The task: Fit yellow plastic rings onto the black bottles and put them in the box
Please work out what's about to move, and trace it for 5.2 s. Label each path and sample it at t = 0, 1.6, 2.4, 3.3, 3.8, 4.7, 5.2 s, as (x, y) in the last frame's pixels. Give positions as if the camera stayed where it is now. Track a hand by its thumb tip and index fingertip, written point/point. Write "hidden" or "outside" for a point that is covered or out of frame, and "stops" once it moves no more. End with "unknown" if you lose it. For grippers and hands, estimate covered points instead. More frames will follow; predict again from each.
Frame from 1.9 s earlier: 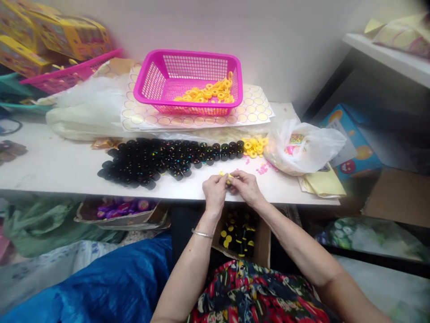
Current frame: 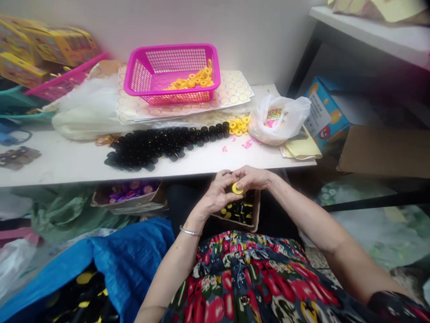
left hand: (242, 197)/(243, 186) (182, 153)/(178, 152) (216, 157)/(212, 151) (219, 158)/(215, 152) (218, 159)/(217, 153) (219, 159)/(216, 153) (213, 159)/(211, 149)
right hand: (238, 187)/(233, 184) (226, 203)/(224, 203) (240, 141)/(238, 145) (229, 152)/(227, 155) (216, 151)/(215, 156) (233, 133)/(241, 134) (230, 145)/(234, 143)

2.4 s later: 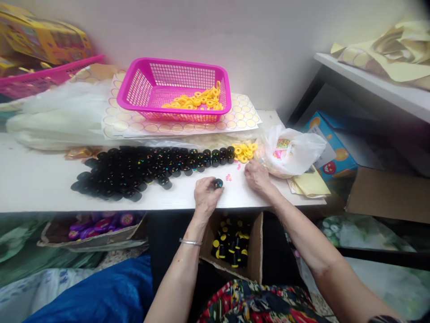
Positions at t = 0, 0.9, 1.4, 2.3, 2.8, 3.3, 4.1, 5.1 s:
black bottle: (218, 184) (219, 185) (217, 187) (218, 185) (218, 186) (218, 186) (220, 190) (222, 192)
yellow plastic ring with cap: hidden hidden hidden hidden (239, 171) (218, 191) (220, 183) (222, 186)
left hand: (221, 188)/(216, 180) (224, 189)/(220, 181) (222, 190)/(221, 183) (224, 190)/(220, 182) (217, 191)/(216, 179) (218, 188)/(216, 188) (219, 178)/(220, 182) (220, 175)/(219, 184)
right hand: (247, 171)/(245, 174) (235, 183)/(233, 185) (222, 183)/(220, 187) (240, 160)/(246, 161) (238, 176)/(243, 174) (219, 195)/(219, 196) (221, 187)/(224, 190) (220, 177)/(222, 182)

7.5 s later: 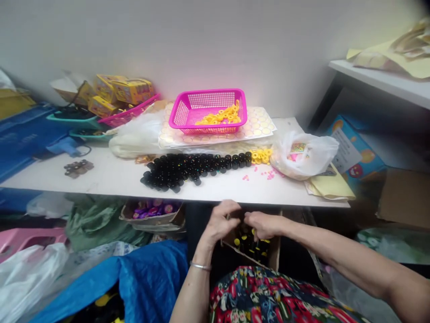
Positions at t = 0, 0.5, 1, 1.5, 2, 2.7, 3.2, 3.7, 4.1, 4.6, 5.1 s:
black bottle: (196, 179) (198, 178) (210, 181) (237, 180) (237, 181) (236, 181) (237, 181) (237, 181) (236, 180) (237, 182) (238, 183)
yellow plastic ring with cap: hidden hidden hidden hidden hidden hidden hidden (258, 151) (240, 191) (238, 177) (238, 178)
left hand: (240, 219)/(243, 211) (204, 179)/(200, 183) (215, 181)/(211, 181) (241, 184)/(238, 182) (240, 184)/(239, 183) (240, 183)/(238, 184) (240, 185)/(238, 184) (242, 184)/(237, 179) (239, 186)/(241, 190) (234, 173)/(234, 180) (237, 175)/(237, 181)

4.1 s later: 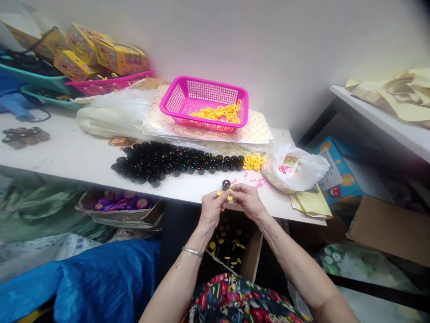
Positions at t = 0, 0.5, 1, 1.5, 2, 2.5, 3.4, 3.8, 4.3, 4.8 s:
black bottle: (226, 185) (226, 186) (226, 188) (227, 188) (226, 188) (226, 191) (239, 216) (246, 225) (228, 232) hidden
yellow plastic ring with cap: (228, 197) (227, 182) (227, 182) (228, 185) (226, 184) (227, 186) (245, 216) (254, 224) (235, 234) hidden
left hand: (229, 192)/(229, 196) (224, 177)/(223, 184) (227, 179)/(226, 185) (227, 176)/(224, 186) (228, 176)/(221, 184) (225, 176)/(225, 185) (250, 227)/(253, 212) (255, 233)/(256, 222) (229, 237)/(238, 230) (206, 170)/(203, 173)
right hand: (232, 193)/(232, 191) (228, 185)/(227, 183) (226, 184)/(226, 183) (228, 177)/(227, 181) (227, 175)/(228, 181) (227, 174)/(228, 182) (249, 218)/(240, 210) (254, 233)/(243, 212) (232, 245)/(224, 232) (220, 243)/(220, 240)

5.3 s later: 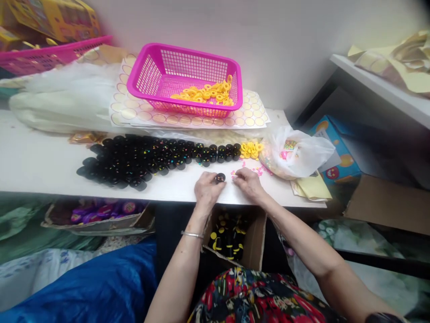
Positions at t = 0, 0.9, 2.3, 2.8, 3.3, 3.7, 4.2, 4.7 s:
yellow plastic ring with cap: hidden hidden hidden hidden hidden (253, 152) (238, 195) (229, 178)
left hand: (223, 182)/(220, 179) (230, 185)/(226, 180) (228, 184)/(226, 179) (227, 184)/(227, 179) (230, 185)/(226, 179) (231, 186)/(223, 174) (238, 191)/(235, 195) (223, 175)/(223, 178)
right hand: (236, 179)/(235, 179) (237, 180)/(234, 181) (228, 177)/(228, 182) (227, 179)/(225, 184) (245, 156)/(245, 159) (251, 152)/(255, 155) (244, 196)/(243, 197) (226, 184)/(225, 177)

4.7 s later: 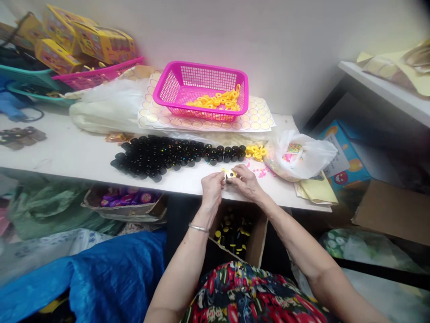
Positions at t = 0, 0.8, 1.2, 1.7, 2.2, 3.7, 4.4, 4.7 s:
black bottle: (229, 179) (231, 181) (231, 181) (231, 182) (231, 182) (244, 222) (227, 214) (219, 211)
yellow plastic ring with cap: (232, 174) (230, 177) (231, 177) (231, 177) (232, 177) (249, 222) (234, 214) (227, 211)
left hand: (226, 171)/(226, 175) (232, 170)/(229, 177) (232, 170)/(227, 175) (230, 168)/(226, 177) (232, 171)/(231, 176) (250, 229)/(253, 219) (239, 224)/(238, 213) (232, 218)/(230, 211)
right hand: (229, 179)/(229, 174) (232, 168)/(230, 175) (231, 170)/(232, 175) (231, 168)/(232, 175) (232, 168)/(233, 175) (252, 229)/(236, 215) (238, 223)/(225, 208) (226, 219)/(216, 205)

